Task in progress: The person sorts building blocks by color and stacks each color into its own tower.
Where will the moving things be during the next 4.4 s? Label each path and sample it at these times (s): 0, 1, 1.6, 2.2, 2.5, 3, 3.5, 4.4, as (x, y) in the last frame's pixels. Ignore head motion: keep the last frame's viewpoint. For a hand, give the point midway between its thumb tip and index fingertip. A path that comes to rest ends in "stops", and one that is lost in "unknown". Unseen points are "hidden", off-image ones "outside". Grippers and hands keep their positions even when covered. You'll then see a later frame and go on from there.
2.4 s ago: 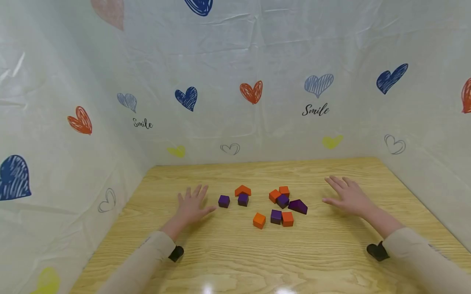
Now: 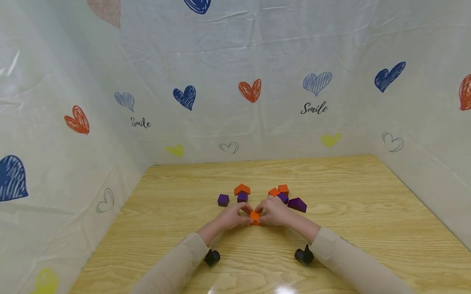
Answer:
orange cube: (287, 219) (287, 219) (287, 219) (287, 219) (288, 218) (289, 221) (280, 231) (261, 226)
right hand: (255, 219) (250, 219) (255, 210) (286, 213) (288, 217) (290, 223) (281, 233) (262, 229)

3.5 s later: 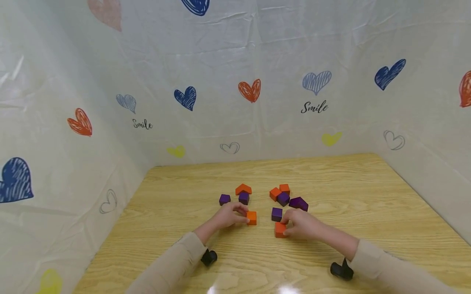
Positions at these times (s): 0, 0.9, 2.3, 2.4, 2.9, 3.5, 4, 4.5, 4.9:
orange cube: (280, 229) (262, 225) (259, 221) stops
right hand: (282, 232) (263, 228) (259, 224) (259, 224) (259, 223) (259, 222) (278, 185) (285, 188) (285, 189)

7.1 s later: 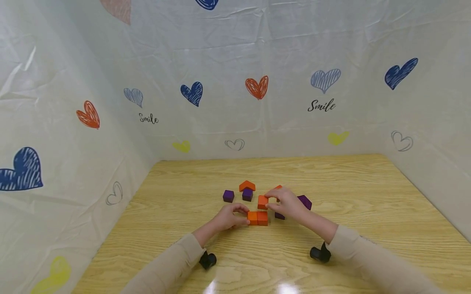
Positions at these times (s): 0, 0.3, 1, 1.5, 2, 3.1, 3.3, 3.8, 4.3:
orange cube: (263, 202) (255, 208) (251, 211) stops
right hand: (264, 204) (256, 209) (252, 213) (253, 215) (252, 214) (253, 214) (252, 214) (260, 198) (280, 185)

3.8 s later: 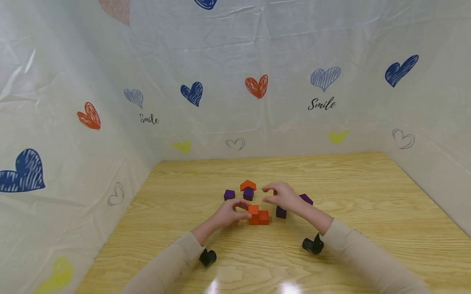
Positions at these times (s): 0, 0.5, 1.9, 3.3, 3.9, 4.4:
orange cube: (279, 189) (279, 189) (276, 189) (263, 211) stops
right hand: (260, 197) (280, 184) (275, 187) (263, 212) stops

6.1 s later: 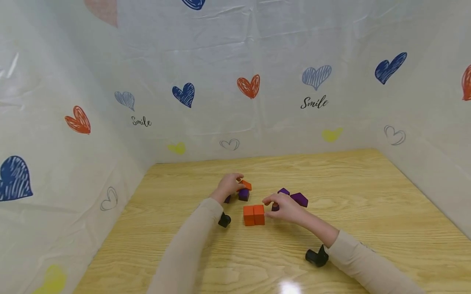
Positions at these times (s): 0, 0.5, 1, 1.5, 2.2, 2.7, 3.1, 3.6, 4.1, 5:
orange triangular roof block: (245, 185) (245, 184) (246, 183) (248, 171) (252, 196) (253, 206) stops
left hand: (242, 182) (242, 183) (242, 183) (244, 173) (250, 195) (252, 208) (253, 208) (246, 214) stops

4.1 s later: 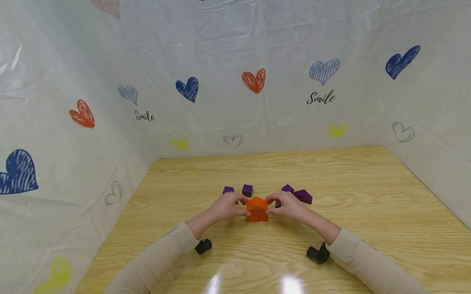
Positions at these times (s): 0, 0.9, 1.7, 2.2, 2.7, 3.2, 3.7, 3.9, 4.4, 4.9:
purple cube: (278, 204) (278, 204) (278, 204) (281, 206) (285, 215) (287, 223) stops
left hand: (248, 210) (249, 211) (268, 196) (281, 211) (283, 221) (284, 227) stops
right hand: (264, 209) (264, 209) (287, 204) (281, 207) (285, 215) (288, 226) (288, 227) (288, 227) (290, 223) (289, 190)

